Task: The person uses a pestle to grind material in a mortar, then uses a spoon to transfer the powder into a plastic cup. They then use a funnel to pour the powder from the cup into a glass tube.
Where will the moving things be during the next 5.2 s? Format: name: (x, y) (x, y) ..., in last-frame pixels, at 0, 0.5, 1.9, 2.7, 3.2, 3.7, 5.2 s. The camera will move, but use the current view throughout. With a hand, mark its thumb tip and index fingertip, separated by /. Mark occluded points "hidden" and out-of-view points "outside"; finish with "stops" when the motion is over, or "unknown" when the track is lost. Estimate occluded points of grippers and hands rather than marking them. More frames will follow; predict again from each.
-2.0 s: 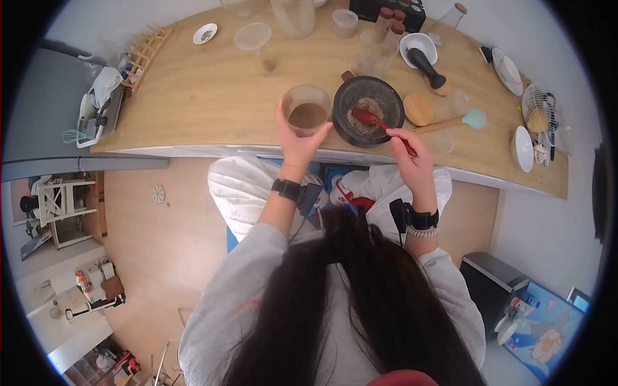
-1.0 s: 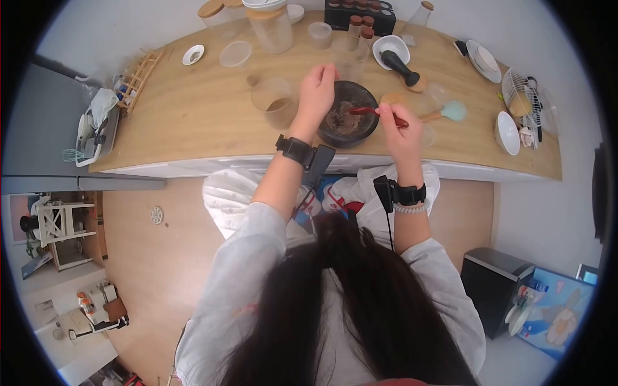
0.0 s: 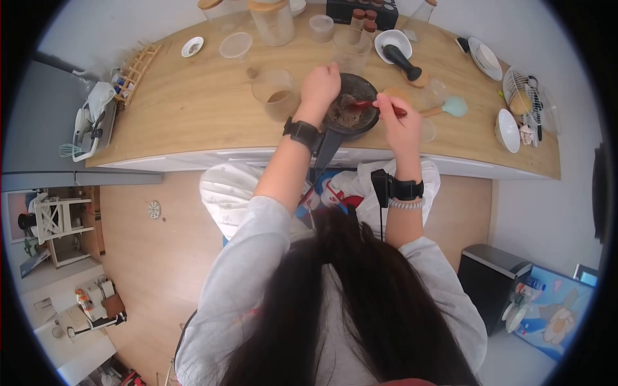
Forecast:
right hand: (381, 97)/(378, 104) (378, 85)/(375, 98) (378, 96)/(373, 104) stops

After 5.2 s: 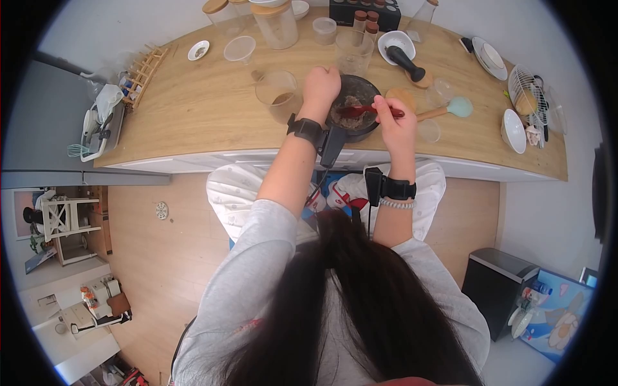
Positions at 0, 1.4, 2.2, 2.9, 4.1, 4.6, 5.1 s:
red spoon: (369, 110) (388, 100) (402, 91) (372, 62) stops
black pestle: (405, 63) (405, 63) (405, 63) (406, 61) (410, 40) (408, 42) (407, 48)
right hand: (378, 99)/(374, 106) (414, 99)/(404, 101) (413, 93)/(409, 90) (412, 74)/(419, 66) (411, 39)/(419, 37) (410, 49)/(418, 46) (411, 58)/(417, 53)

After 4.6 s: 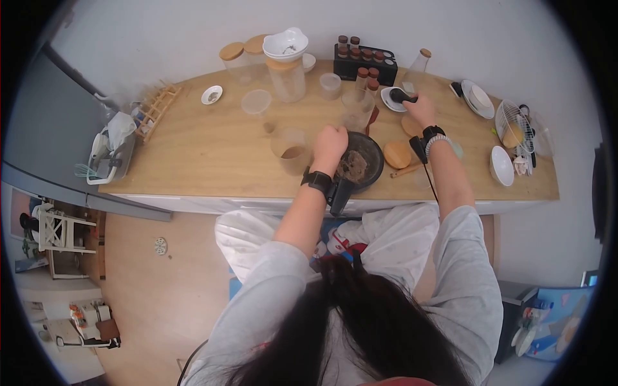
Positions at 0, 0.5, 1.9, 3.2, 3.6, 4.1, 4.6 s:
teal spatula with wooden handle: (417, 167) (417, 167) (432, 163) (463, 153) stops
right hand: (406, 102)/(413, 99) (406, 111)/(412, 105) (408, 160)/(411, 157) (418, 140)/(420, 138) (373, 127)/(373, 127) (349, 137)/(353, 127) (349, 137)/(352, 132)

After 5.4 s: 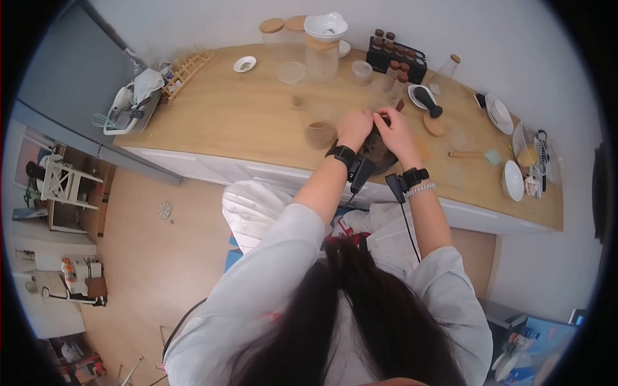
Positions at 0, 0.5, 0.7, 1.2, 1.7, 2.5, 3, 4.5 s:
black pestle: (428, 101) (428, 101) (428, 101) (428, 101) (428, 95) (413, 103) (383, 126) (382, 128)
right hand: (377, 117)/(380, 114) (380, 117)/(383, 117) (386, 113)/(387, 112) (432, 111)/(443, 105) (429, 103)/(438, 101) (413, 96)/(421, 86) (374, 126)/(385, 118) (373, 128)/(381, 118)

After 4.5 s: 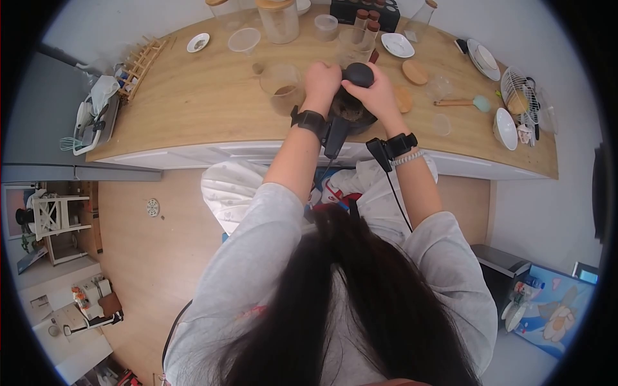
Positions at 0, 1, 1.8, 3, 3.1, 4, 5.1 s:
black pestle: (356, 83) (382, 78) (354, 86) (361, 84) (361, 85) (357, 89) (354, 90)
right hand: (346, 84)/(354, 72) (390, 64)/(391, 66) (342, 87)/(349, 78) (347, 83)/(354, 75) (346, 85)/(353, 76) (344, 87)/(351, 79) (342, 94)/(349, 81)

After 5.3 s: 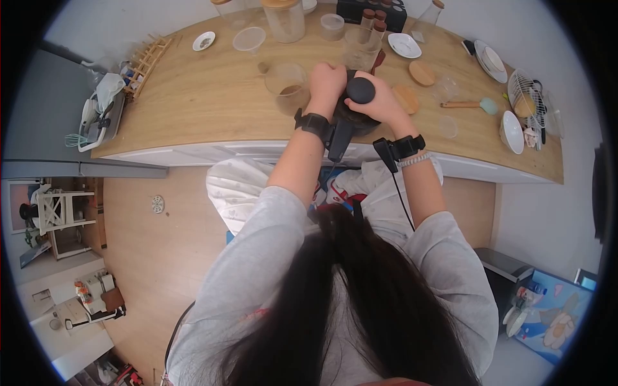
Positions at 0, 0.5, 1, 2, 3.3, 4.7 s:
black pestle: (358, 96) (365, 90) (359, 100) (383, 80) (371, 85) (369, 87)
right hand: (349, 102)/(355, 89) (353, 91)/(362, 82) (347, 107)/(355, 94) (388, 65)/(389, 66) (358, 79)/(368, 75) (354, 82)/(364, 79)

